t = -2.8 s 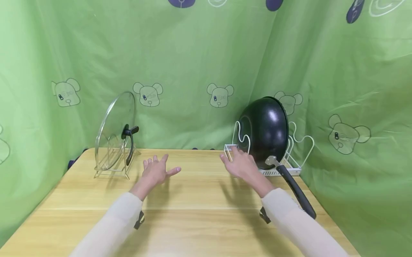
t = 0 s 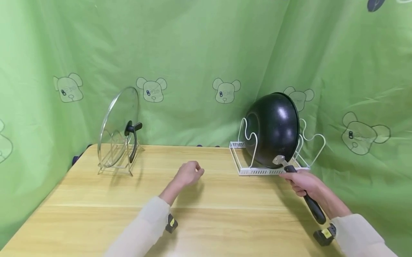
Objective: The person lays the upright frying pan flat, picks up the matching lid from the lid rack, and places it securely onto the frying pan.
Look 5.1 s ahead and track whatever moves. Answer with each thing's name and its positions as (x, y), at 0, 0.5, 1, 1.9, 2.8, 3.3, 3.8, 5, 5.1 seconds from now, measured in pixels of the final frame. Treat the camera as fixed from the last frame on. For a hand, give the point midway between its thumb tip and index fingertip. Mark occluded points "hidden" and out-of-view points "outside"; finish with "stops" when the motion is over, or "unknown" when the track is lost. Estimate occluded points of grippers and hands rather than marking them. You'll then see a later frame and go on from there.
black frying pan: (274, 131) (273, 130) (280, 121) (275, 90) (240, 83) (236, 93) (233, 99) (221, 114) (220, 115)
left hand: (212, 170) (214, 168) (223, 166) (227, 165) (246, 180) (248, 190) (250, 197) (237, 197) (235, 197)
right hand: (294, 177) (293, 178) (294, 172) (275, 150) (247, 150) (234, 154) (229, 158) (223, 157) (221, 156)

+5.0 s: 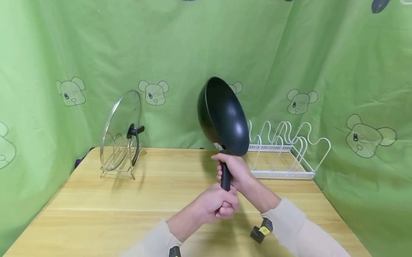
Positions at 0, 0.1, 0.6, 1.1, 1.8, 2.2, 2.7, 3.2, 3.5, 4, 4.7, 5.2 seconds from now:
black frying pan: (223, 116) (223, 118) (221, 119) (214, 123) (211, 138) (210, 144) (209, 150) (209, 153) stops
left hand: (241, 201) (239, 201) (238, 203) (247, 202) (242, 212) (240, 216) (238, 219) (238, 222) stops
right hand: (226, 160) (224, 159) (224, 158) (220, 165) (215, 175) (214, 180) (213, 185) (212, 188) stops

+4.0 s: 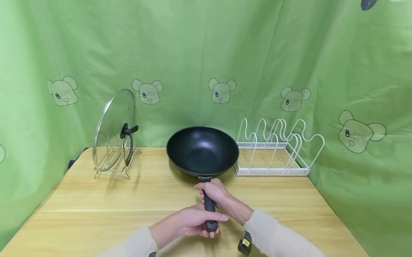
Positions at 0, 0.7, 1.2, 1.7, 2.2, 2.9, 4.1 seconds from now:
left hand: (233, 219) (235, 221) (232, 221) (226, 221) (224, 220) (213, 220) (180, 180)

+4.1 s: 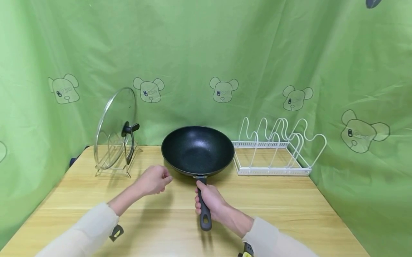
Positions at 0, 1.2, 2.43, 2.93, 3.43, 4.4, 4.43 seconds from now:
glass lid with black handle: (116, 128) (116, 128) (117, 128) (116, 129) (115, 128) (117, 108) (117, 107)
left hand: (181, 179) (146, 134) (146, 146) (145, 145) (145, 146) (143, 128) (143, 127)

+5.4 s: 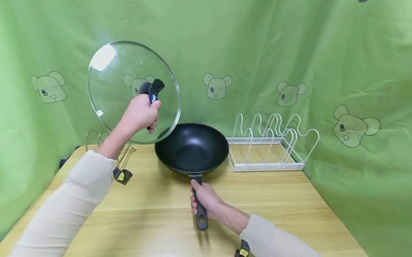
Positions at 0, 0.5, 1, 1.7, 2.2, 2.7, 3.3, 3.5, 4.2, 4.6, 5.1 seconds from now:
glass lid with black handle: (134, 92) (161, 117) (181, 131) (190, 144) stops
left hand: (171, 109) (184, 113) (200, 126) (205, 135) (207, 139) (205, 138) (205, 137) (204, 136) (206, 142) stops

